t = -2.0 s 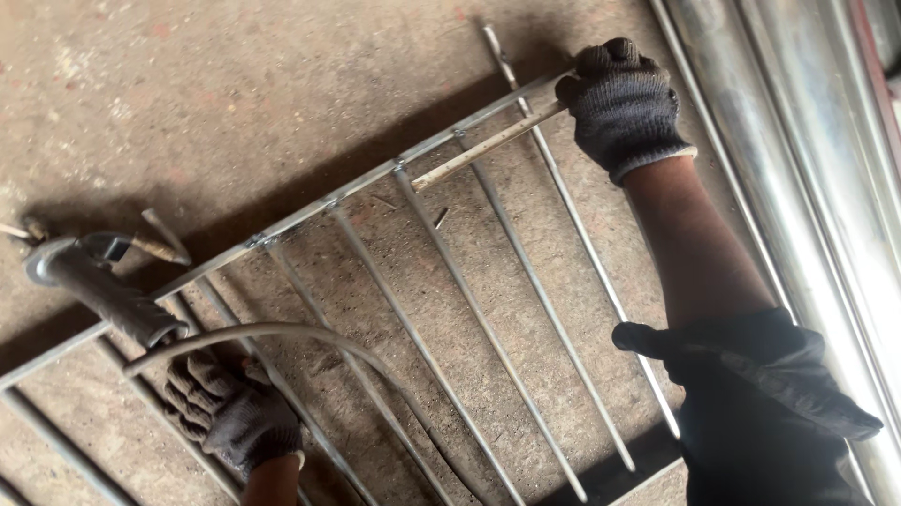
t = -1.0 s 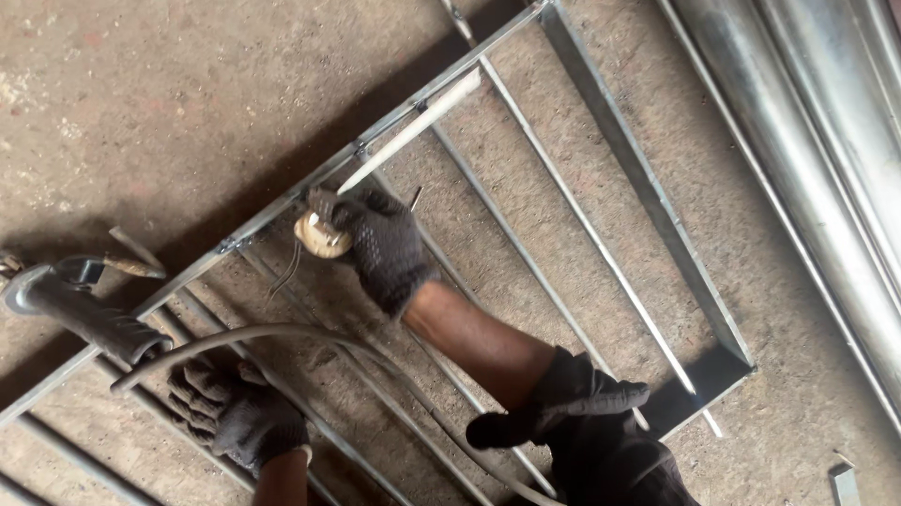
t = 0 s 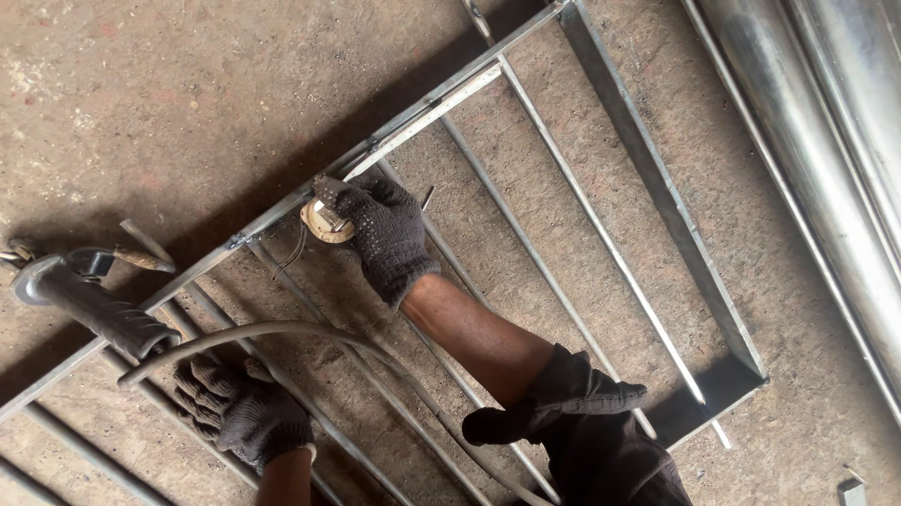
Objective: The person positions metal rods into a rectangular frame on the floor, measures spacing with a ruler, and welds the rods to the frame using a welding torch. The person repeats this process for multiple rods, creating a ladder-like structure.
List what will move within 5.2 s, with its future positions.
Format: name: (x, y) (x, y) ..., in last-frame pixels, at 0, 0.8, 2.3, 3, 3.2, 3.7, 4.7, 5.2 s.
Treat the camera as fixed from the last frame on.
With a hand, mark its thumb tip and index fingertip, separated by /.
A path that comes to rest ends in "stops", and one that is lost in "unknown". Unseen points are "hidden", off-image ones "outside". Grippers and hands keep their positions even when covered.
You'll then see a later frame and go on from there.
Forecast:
tape measure: (328, 219) (335, 213) outside outside outside outside outside outside
left hand: (294, 391)/(261, 395) (264, 355)/(234, 393) outside outside outside outside outside outside
right hand: (346, 195)/(338, 193) (352, 187)/(346, 182) outside outside outside outside outside outside

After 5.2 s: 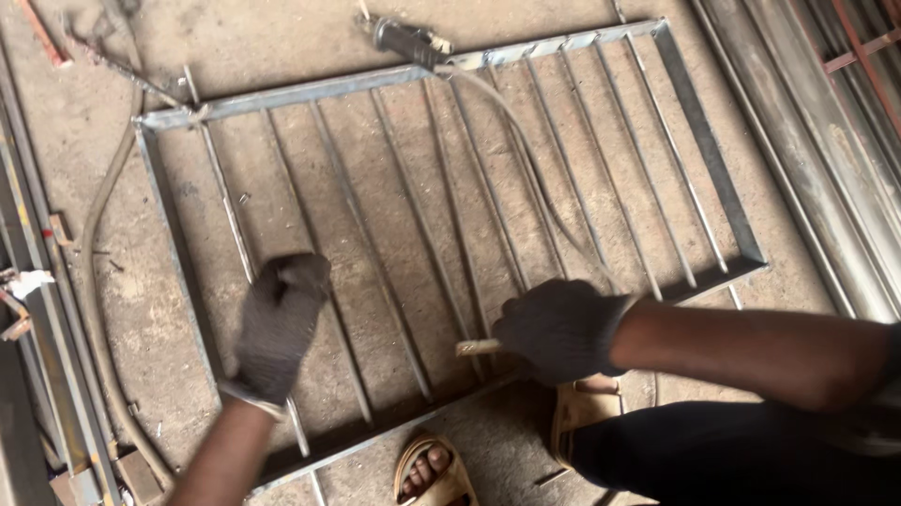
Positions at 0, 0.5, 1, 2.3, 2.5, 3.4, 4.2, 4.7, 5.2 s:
tape measure: (496, 346) (507, 362) hidden hidden hidden hidden (605, 165) stops
left hand: (332, 262)/(335, 274) (395, 265)/(365, 249) (372, 253)/(342, 244) (366, 246)/(339, 235) (368, 247)/(341, 234) (390, 266)/(366, 253) (393, 229)/(361, 217) (392, 222)/(367, 215) unknown
right hand: (538, 363)/(533, 348) (543, 374)/(546, 364) (573, 254)/(571, 245) (578, 248)/(578, 235) (577, 247)/(577, 235) (557, 228)/(558, 209) (596, 184)/(590, 164) (598, 182)/(592, 156) (594, 187)/(586, 156)

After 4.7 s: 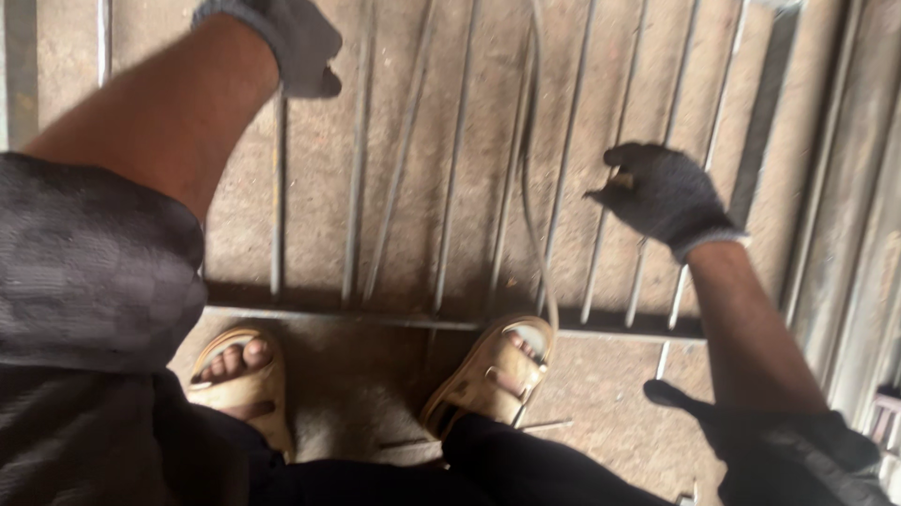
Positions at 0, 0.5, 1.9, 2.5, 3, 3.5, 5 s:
tape measure: (619, 177) (612, 178) (573, 191) (581, 232) hidden hidden (648, 92)
right hand: (592, 195)/(610, 159) (583, 198)/(603, 155) (545, 211)/(560, 168) (547, 251)/(566, 214) (704, 56)/outside (619, 142)/(653, 98) (627, 125)/(658, 81)

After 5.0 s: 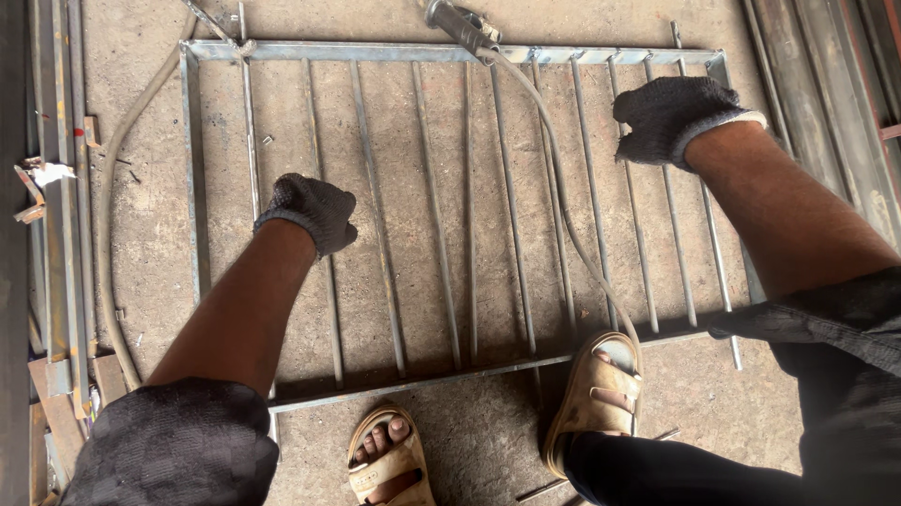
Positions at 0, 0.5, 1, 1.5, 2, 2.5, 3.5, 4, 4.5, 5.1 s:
left hand: (348, 232)/(331, 212) (348, 233)/(331, 214) (350, 234)/(334, 216) (351, 236)/(335, 218) (359, 236)/(343, 218) (345, 241)/(325, 227) (355, 237)/(332, 220) (353, 240)/(329, 226) (343, 240)/(316, 228) (336, 242)/(308, 237)
right hand: (622, 151)/(628, 122) (617, 152)/(622, 124) (609, 152)/(611, 120) (600, 156)/(597, 119) (600, 160)/(599, 126) (602, 168)/(603, 140) (589, 168)/(586, 133) (588, 167)/(582, 130) (576, 168)/(568, 132) (544, 172)/(534, 140)

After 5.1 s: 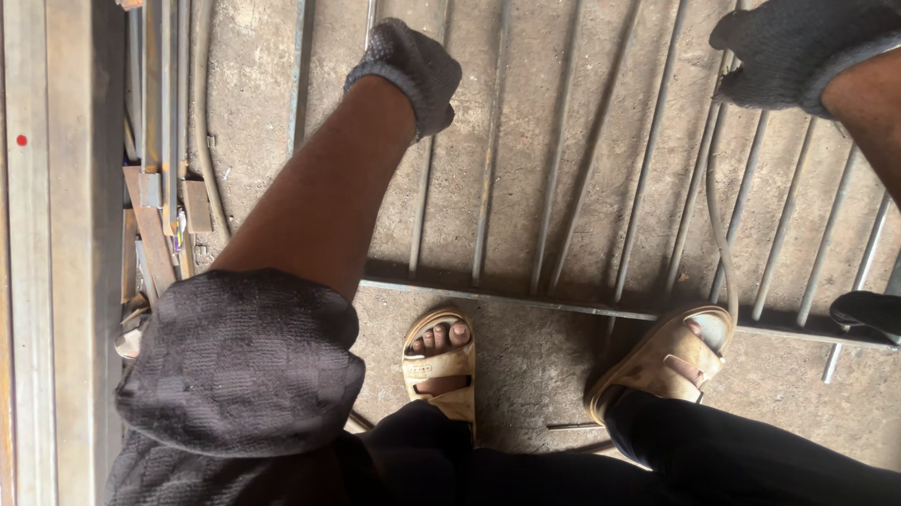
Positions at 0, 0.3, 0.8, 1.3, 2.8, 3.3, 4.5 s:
tape measure: hidden hidden hidden hidden (878, 214) outside outside
left hand: (444, 108)/(412, 90) (455, 107)/(423, 94) (575, 147)/(546, 130) (542, 136)/(519, 126) (683, 71)/(614, 94) (525, 137)/(474, 110) (631, 102)/(617, 53)
right hand: (730, 91)/(737, 40) (758, 111)/(770, 55) outside (872, 285)/outside (870, 266)/outside outside outside

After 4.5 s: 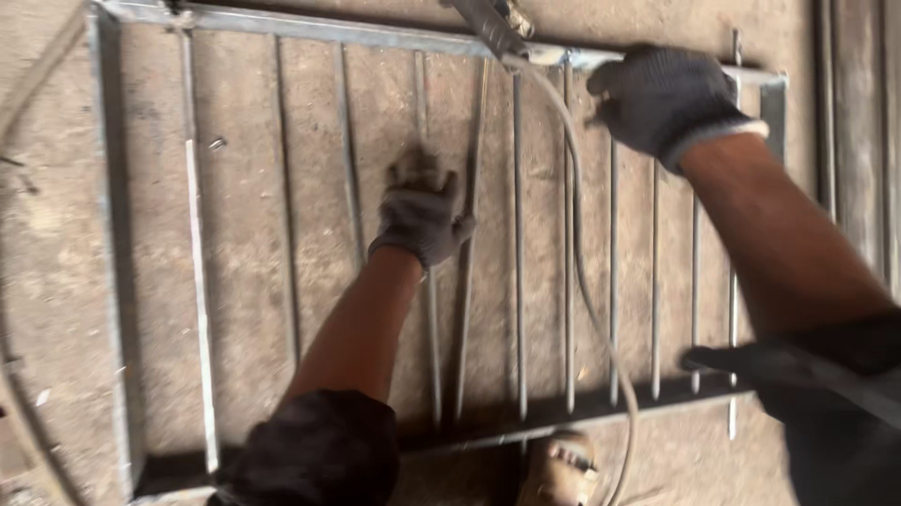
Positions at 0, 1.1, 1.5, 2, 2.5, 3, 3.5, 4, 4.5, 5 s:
tape measure: (602, 98) outside outside outside (583, 175) (575, 269) (653, 258) (629, 252) (630, 248) (596, 83)
welding torch with cable: (489, 22) outside (612, 16) stops
thin metal rod: (470, 239) (470, 239) (470, 239) (470, 239) (470, 239) (470, 239) (437, 263) (441, 261) (442, 260) (449, 257)
left hand: (469, 222)/(446, 175) (460, 219)/(430, 164) (463, 219)/(427, 161) (456, 201)/(419, 152) (459, 187)/(448, 179) (507, 247)/(500, 249) (471, 184)/(443, 194) (475, 177)/(444, 186) (467, 188)/(429, 150) (473, 194)/(441, 156)
right hand: (592, 114)/(594, 92) outside outside outside (559, 200)/(551, 150) (585, 297)/(573, 253) (643, 271)/(641, 239) (620, 265)/(613, 234) (619, 261)/(612, 230) (606, 97)/(585, 81)

